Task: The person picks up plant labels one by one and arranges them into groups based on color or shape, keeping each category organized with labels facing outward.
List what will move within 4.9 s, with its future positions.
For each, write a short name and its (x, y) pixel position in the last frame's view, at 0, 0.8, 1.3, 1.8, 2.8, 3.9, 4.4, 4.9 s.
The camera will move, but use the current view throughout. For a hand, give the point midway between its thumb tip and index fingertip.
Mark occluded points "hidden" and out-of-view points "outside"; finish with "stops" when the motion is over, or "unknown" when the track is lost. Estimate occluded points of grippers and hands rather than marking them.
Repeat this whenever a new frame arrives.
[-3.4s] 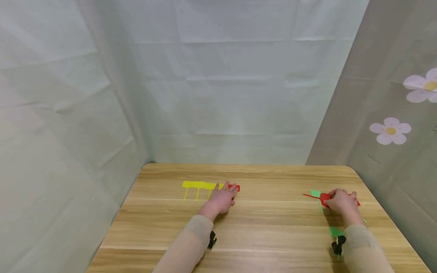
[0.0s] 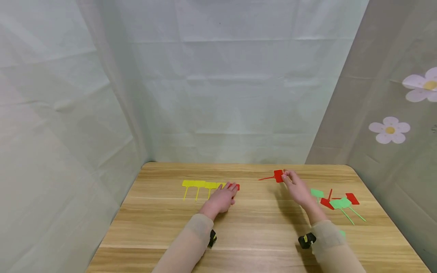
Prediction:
red plant label: (278, 176) (253, 184) (249, 185) (248, 186) stops
right hand: (276, 176) (251, 182) (246, 182) (245, 182) stops

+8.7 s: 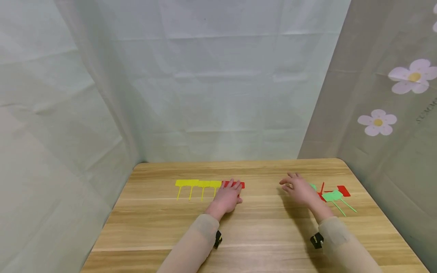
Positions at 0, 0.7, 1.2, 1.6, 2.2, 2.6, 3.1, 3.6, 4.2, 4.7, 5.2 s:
red plant label: (321, 196) (321, 196) (321, 196) (321, 196) (318, 196) (317, 195) (317, 194) (317, 190) (302, 170) (267, 176) (254, 182)
right hand: (275, 187) (315, 197) (316, 199) (315, 198) (315, 198) (312, 196) (309, 190) (314, 189) (300, 169) (265, 176) (253, 182)

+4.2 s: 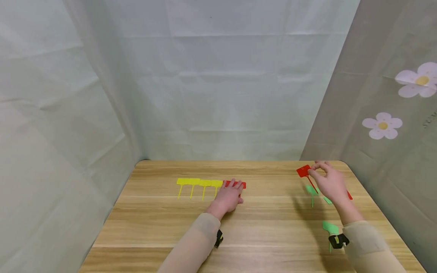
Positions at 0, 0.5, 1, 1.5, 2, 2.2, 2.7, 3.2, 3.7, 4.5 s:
red plant label: (305, 172) (269, 177) (255, 183) (252, 183) (252, 185) stops
right hand: (303, 170) (267, 177) (254, 182) (252, 182) (251, 184) (251, 186) stops

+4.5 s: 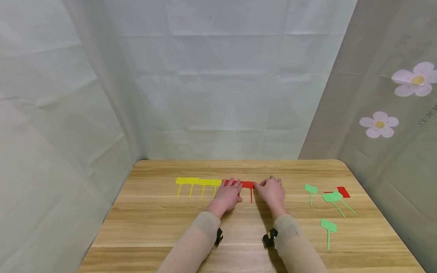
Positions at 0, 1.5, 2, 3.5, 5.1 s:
right hand: (251, 188) (261, 180) (284, 177) (340, 194) (337, 193)

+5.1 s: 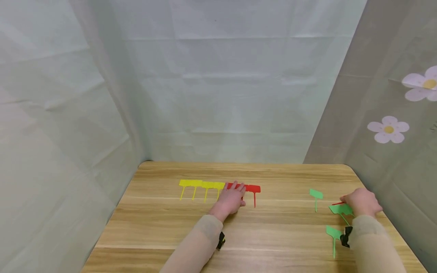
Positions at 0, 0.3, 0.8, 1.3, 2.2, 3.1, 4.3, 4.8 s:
red plant label: (343, 201) (345, 200) (345, 198) (344, 196) (345, 196) (344, 195) (344, 197) (338, 190)
right hand: (344, 199) (343, 199) (338, 199) (342, 201) (344, 201) (342, 198) (337, 198) (333, 201)

